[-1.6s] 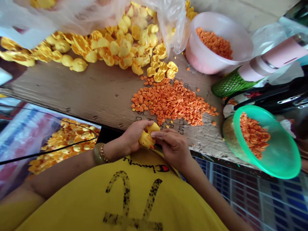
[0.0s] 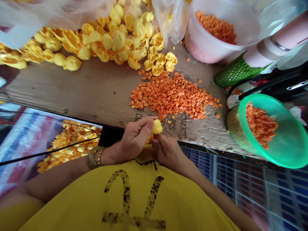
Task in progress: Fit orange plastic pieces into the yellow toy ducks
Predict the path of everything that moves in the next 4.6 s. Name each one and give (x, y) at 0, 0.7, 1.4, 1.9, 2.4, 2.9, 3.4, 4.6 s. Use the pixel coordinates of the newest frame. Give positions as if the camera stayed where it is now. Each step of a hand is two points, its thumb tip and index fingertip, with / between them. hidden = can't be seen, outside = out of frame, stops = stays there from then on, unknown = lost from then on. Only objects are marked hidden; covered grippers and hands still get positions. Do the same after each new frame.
yellow toy duck shell: (158, 67) (157, 56) (136, 100) (141, 120) (144, 125) (144, 127) (142, 127) (156, 111)
small orange plastic piece: hidden hidden hidden (174, 100) (154, 126) (153, 129) (151, 134) hidden
right hand: (153, 139)/(154, 146) (154, 68)/(158, 67) (161, 107)/(159, 108) (172, 106)/(169, 105) (158, 124)/(155, 124) (157, 128)/(152, 130) (157, 129)/(158, 140) (174, 111)/(174, 112)

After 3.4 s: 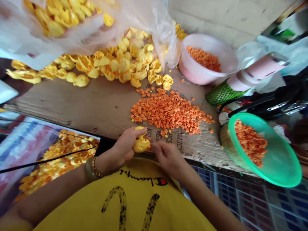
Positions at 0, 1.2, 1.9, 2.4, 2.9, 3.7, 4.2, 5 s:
yellow toy duck shell: (141, 141) (156, 127) (143, 135) (143, 141) (141, 144) (144, 141) (147, 132) hidden
yellow toy duck shell: (137, 80) (137, 80) (137, 80) (137, 80) (137, 80) (137, 80) (137, 80) (139, 88)
small orange plastic piece: hidden hidden (157, 132) (151, 141) (150, 143) (147, 147) hidden hidden
left hand: (147, 130)/(145, 132) (162, 119)/(159, 119) (149, 123)/(151, 126) (149, 128)/(151, 132) (149, 130)/(147, 133) (148, 131)/(152, 129) (149, 133)/(157, 135) (129, 114)/(135, 117)
right hand: (154, 143)/(156, 154) (171, 126)/(171, 127) (159, 134)/(161, 134) (158, 140)/(153, 142) (154, 146)/(146, 148) (148, 150)/(151, 157) (143, 149)/(141, 157) (138, 87)/(140, 92)

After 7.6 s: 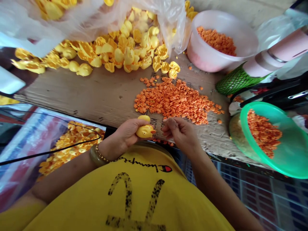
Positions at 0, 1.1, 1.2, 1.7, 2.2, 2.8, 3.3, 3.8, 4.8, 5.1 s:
yellow toy duck shell: hidden (149, 126) (150, 126) (144, 125) (144, 131) (145, 131) (147, 132) (145, 131) (111, 137) hidden
small orange plastic piece: hidden hidden hidden (150, 137) (147, 141) (148, 143) (148, 143) hidden hidden hidden
small orange plastic piece: hidden hidden hidden hidden hidden (165, 119) (151, 133) hidden hidden hidden
right hand: (166, 121)/(162, 127) (151, 136)/(156, 150) (150, 137)/(156, 150) (169, 116)/(169, 120) (164, 122)/(161, 119) (167, 120)/(166, 121) (156, 133)/(150, 136) (151, 135)/(147, 137) (160, 83)/(161, 86) (174, 67)/(174, 70)

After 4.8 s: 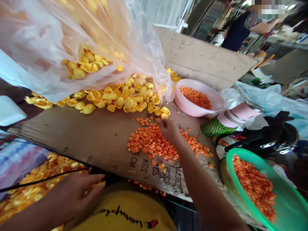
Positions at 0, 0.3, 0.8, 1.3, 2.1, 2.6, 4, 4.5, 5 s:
yellow toy duck shell: (165, 113) (164, 113) (137, 156) (135, 169) (143, 171) (139, 222) (138, 181) stops
small orange plastic piece: hidden hidden hidden hidden (162, 171) (162, 175) (196, 180) (227, 140) hidden
left hand: (104, 185)/(108, 179) (108, 186)/(112, 176) (142, 143)/(144, 149) (143, 160)/(144, 164) (147, 174)/(144, 162) (159, 176)/(149, 211) (145, 168)/(147, 170) stops
right hand: (154, 127)/(155, 129) (165, 113)/(166, 115) (159, 157)/(159, 158) (161, 157)/(160, 152) (163, 175)/(167, 168) (164, 181)/(166, 173) (195, 179)/(196, 176) (233, 140)/(226, 136) (244, 125)/(238, 124)

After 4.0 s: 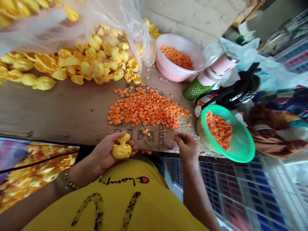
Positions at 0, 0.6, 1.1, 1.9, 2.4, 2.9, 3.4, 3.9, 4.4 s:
yellow toy duck shell: (122, 148) (120, 149) (120, 147) (112, 137) (92, 133) (114, 143) (117, 151) (115, 143) (115, 144)
small orange plastic piece: (175, 137) (202, 97) hidden hidden hidden hidden hidden hidden hidden
small orange plastic piece: hidden hidden hidden hidden hidden hidden (129, 148) (128, 143) (130, 142)
left hand: (127, 136)/(129, 137) (129, 138)/(127, 137) (129, 137)/(128, 137) (119, 127)/(120, 126) (96, 122)/(97, 121) (125, 132)/(122, 131) (133, 144)/(135, 139) (131, 137)/(122, 133) (127, 134)/(123, 133)
right hand: (174, 136)/(176, 134) (207, 95)/(202, 93) (218, 79)/(213, 81) (139, 100)/(141, 94) (126, 106)/(124, 107) (145, 133)/(145, 134) (129, 153)/(132, 151) (126, 145)/(131, 149) (132, 145)/(132, 147)

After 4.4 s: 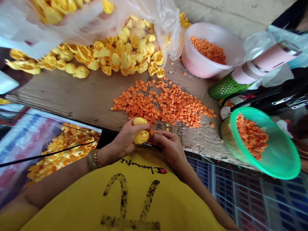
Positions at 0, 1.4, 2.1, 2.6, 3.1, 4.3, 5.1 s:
small orange plastic piece: (152, 133) (145, 140) (147, 142) (149, 144) (147, 143) (147, 147) hidden
small orange plastic piece: hidden hidden hidden hidden (163, 128) (148, 136) hidden
left hand: (150, 124)/(146, 123) (138, 119)/(141, 123) (153, 118)/(150, 122) (148, 121)/(153, 124) (146, 120)/(152, 123) (147, 123)/(147, 126) (147, 119)/(147, 122)
right hand: (153, 136)/(152, 137) (151, 135)/(151, 146) (146, 143)/(152, 154) (173, 122)/(172, 124) (165, 125)/(163, 127) (152, 135)/(148, 136) (147, 140)/(147, 147)

